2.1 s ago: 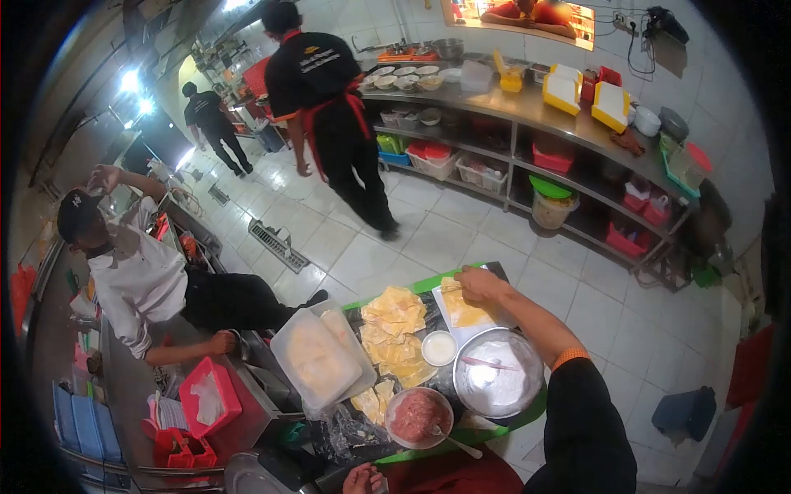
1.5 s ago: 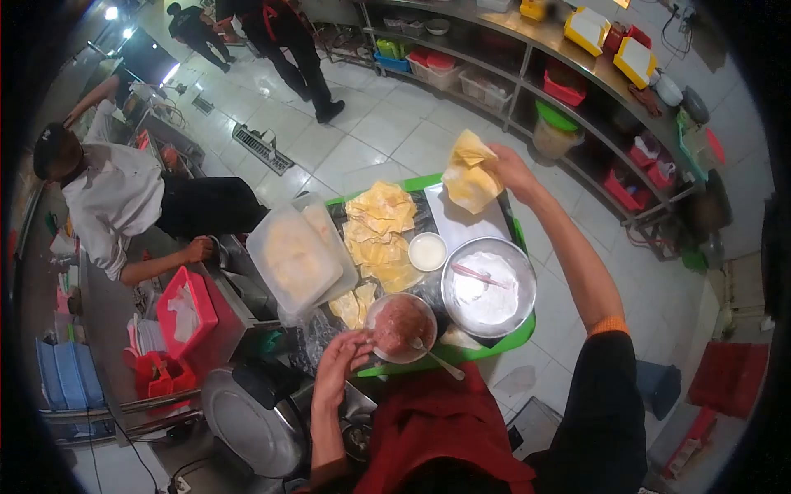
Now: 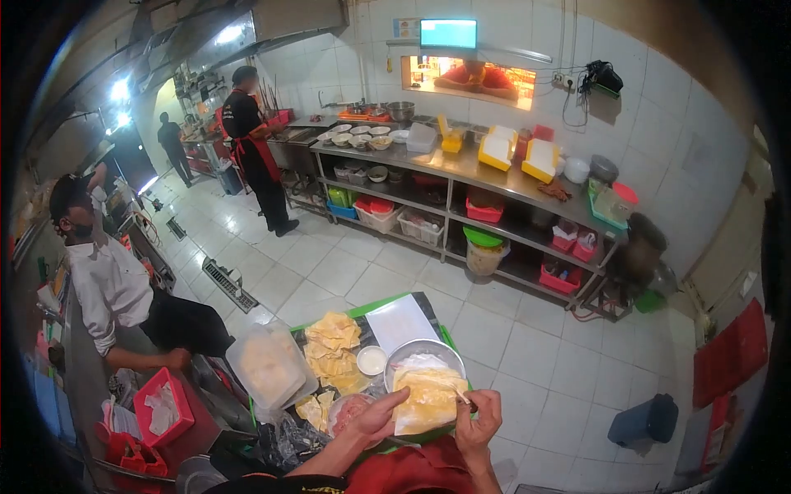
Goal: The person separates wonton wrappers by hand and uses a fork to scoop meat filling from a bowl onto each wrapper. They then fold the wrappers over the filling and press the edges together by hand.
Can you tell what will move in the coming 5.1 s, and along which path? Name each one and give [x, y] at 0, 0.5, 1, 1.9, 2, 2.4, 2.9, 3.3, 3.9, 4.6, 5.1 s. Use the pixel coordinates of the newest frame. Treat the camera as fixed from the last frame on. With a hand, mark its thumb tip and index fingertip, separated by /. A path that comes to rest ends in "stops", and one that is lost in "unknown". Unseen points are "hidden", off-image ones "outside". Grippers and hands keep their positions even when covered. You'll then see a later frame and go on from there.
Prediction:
stack of yellow wonton wrappers: [428, 399] [422, 400] [419, 404] [419, 405] [417, 406] [394, 388] [400, 386] [393, 385] [380, 402] [346, 411] [329, 407]
left hand: [400, 383]/[422, 390] [413, 398]/[422, 386] [413, 411]/[422, 391] [410, 419]/[423, 392] [408, 419]/[421, 391] [388, 405]/[398, 385] [400, 414]/[407, 387] [375, 405]/[389, 386] [348, 409]/[371, 386] [312, 420]/[336, 394] [293, 417]/[314, 390]
right hand: [461, 400]/[466, 395] [450, 389]/[456, 379] [442, 392]/[435, 388] [440, 397]/[447, 386] [437, 397]/[446, 384] [388, 423]/[401, 384] [396, 418]/[409, 382] [382, 429]/[395, 389] [402, 399]/[415, 366] [479, 306]/[496, 285] [434, 359]/[434, 338]

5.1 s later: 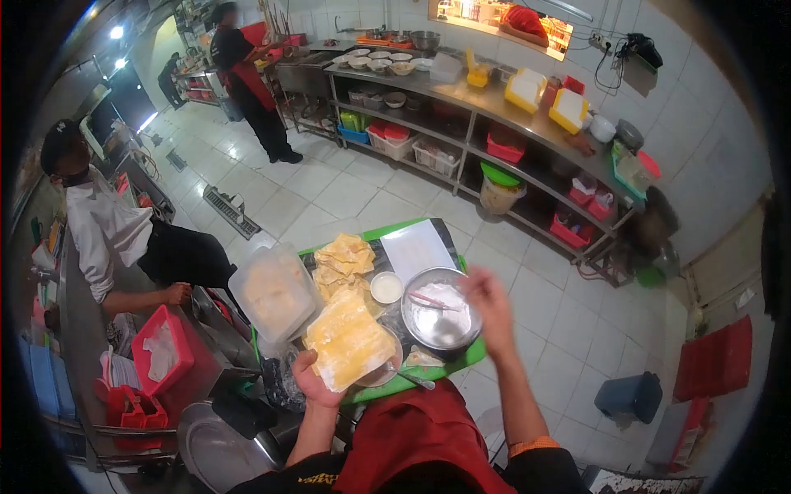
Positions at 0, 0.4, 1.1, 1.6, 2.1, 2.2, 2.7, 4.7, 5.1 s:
stack of yellow wonton wrappers: [349, 341] [329, 343] [330, 346] [330, 340] [324, 343] [323, 344] [326, 347] [304, 366] [294, 394]
metal fork: [413, 378] [393, 364] [390, 363] [388, 363] [393, 367] [394, 369] [409, 375] [400, 361] [382, 376]
left hand: [307, 354]/[332, 322] [290, 353]/[311, 326] [289, 349]/[313, 327] [290, 345]/[312, 321] [284, 349]/[307, 325] [284, 348]/[307, 324] [286, 352]/[309, 329] [265, 379]/[281, 359] [261, 406]/[275, 384]
right hand: [470, 291]/[470, 268] [400, 382]/[398, 360] [395, 370]/[393, 355] [396, 371]/[395, 361] [404, 379]/[400, 370] [408, 381]/[401, 370] [423, 386]/[419, 379] [412, 372]/[408, 358] [401, 387]/[395, 376]

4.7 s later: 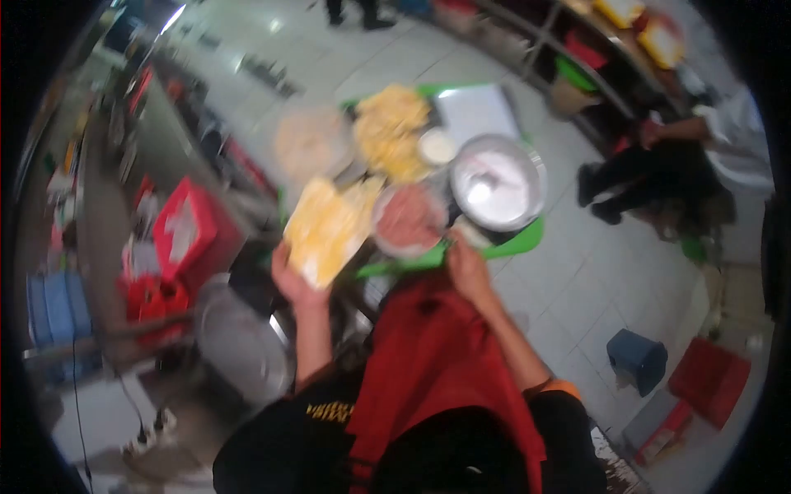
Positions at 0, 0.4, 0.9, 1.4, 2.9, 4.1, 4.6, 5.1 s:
stack of yellow wonton wrappers: [326, 230] [311, 264] [317, 266] [324, 268] [375, 252] [409, 250] [368, 239] [332, 258]
metal fork: [442, 236] [420, 250] [415, 258] [416, 258] [426, 237] [452, 245] [445, 261] [408, 254]
left hand: [278, 246]/[299, 221] [271, 278]/[290, 252] unknown
right hand: [453, 252]/[451, 235] [438, 268]/[433, 254] [426, 269]/[422, 260] [424, 267]/[421, 261] [443, 256]/[438, 247] [444, 256]/[457, 239] [462, 277]/[452, 262] [419, 259]/[413, 252]

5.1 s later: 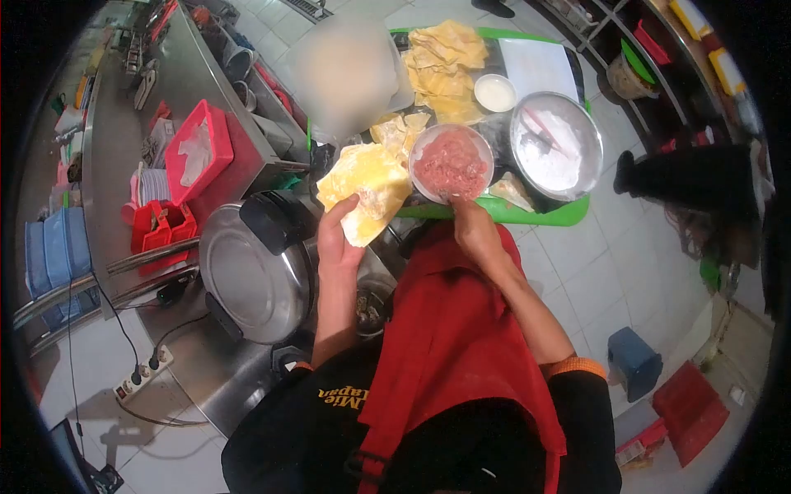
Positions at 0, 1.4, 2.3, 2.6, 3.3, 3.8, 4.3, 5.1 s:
stack of yellow wonton wrappers: [366, 191] [413, 195] [446, 200] [459, 195] [475, 190] [500, 199] [505, 207] [500, 209]
metal fork: [451, 200] [479, 194] hidden hidden hidden hidden hidden hidden
left hand: [354, 197]/[358, 174] [373, 205]/[403, 176] [426, 210]/[440, 176] [440, 208]/[452, 173] [489, 195]/[488, 172] [515, 207]/[515, 187] [524, 218]/[519, 189] [516, 220]/[511, 196]
right hand: [463, 208]/[456, 198] [484, 208]/[481, 189] [509, 238]/[488, 203] [520, 232]/[506, 195] [516, 240]/[505, 206] [534, 251]/[540, 209] [544, 256]/[552, 212] [552, 277]/[539, 236]

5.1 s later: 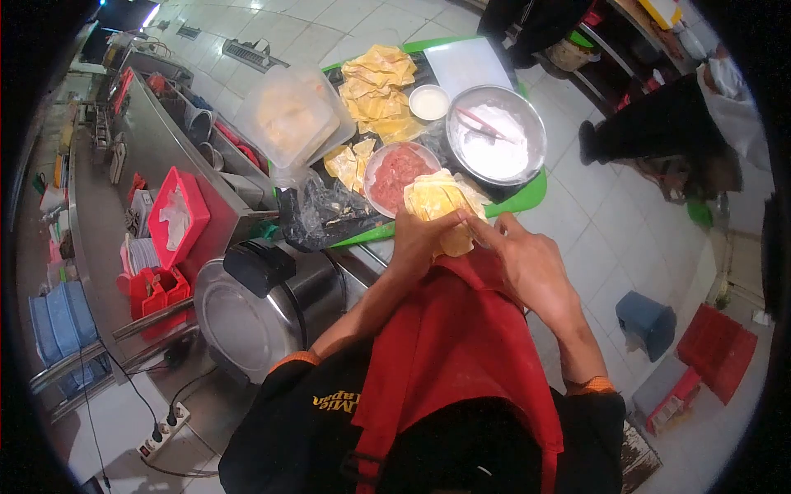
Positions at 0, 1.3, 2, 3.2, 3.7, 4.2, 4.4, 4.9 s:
stack of yellow wonton wrappers: [442, 207] [450, 213] [447, 207] [281, 215] [272, 216] [284, 210] [288, 208] [301, 207]
metal fork: hidden [495, 206] hidden [396, 215] [397, 215] [401, 213] [400, 211] [416, 211]
left hand: [461, 214]/[453, 193] [456, 228]/[457, 200] [425, 206]/[437, 196] [257, 227]/[273, 205] [253, 226]/[267, 205] unknown
right hand: [509, 257]/[484, 222] [480, 218]/[492, 212] [471, 259]/[465, 218] [410, 224]/[404, 213] [414, 228]/[403, 215] [419, 225]/[412, 214] [415, 222]/[408, 211] [423, 222]/[416, 212]

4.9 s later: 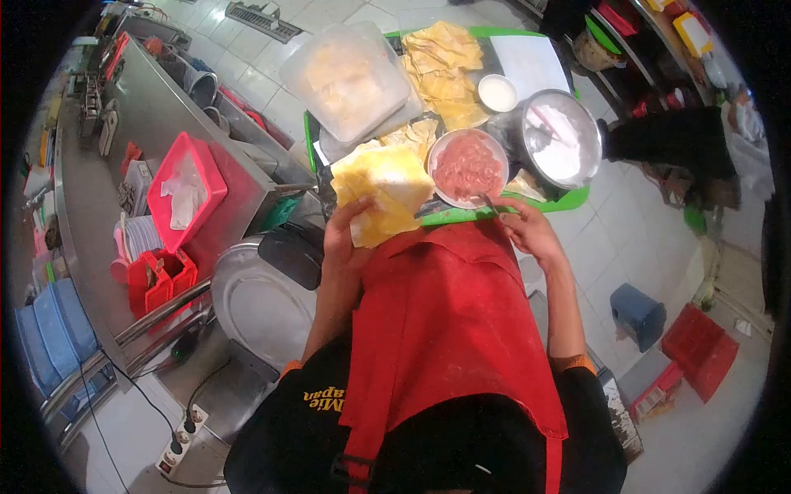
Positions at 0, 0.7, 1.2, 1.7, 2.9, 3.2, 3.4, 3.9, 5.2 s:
stack of yellow wonton wrappers: [382, 191] [375, 189] [407, 189] [423, 187] [428, 182] [425, 183] [390, 182] [386, 194] [415, 190]
metal fork: [494, 206] [472, 205] [501, 187] [485, 185] [475, 191] [488, 202] [494, 207] [472, 206] [467, 194]
left hand: [359, 199]/[369, 178] [356, 197]/[366, 174] [391, 193]/[399, 167] [407, 196]/[419, 165] [434, 191]/[439, 169] [424, 189]/[426, 163] [391, 184]/[389, 157] [382, 194]/[379, 170] [420, 203]/[414, 166]
right hand: [503, 219]/[493, 207] [482, 214]/[474, 202] [508, 209]/[500, 196] [496, 203]/[493, 195] [470, 198]/[482, 179] [483, 230]/[472, 201] [510, 221]/[506, 202] [477, 215]/[472, 202] [496, 207]/[488, 190]

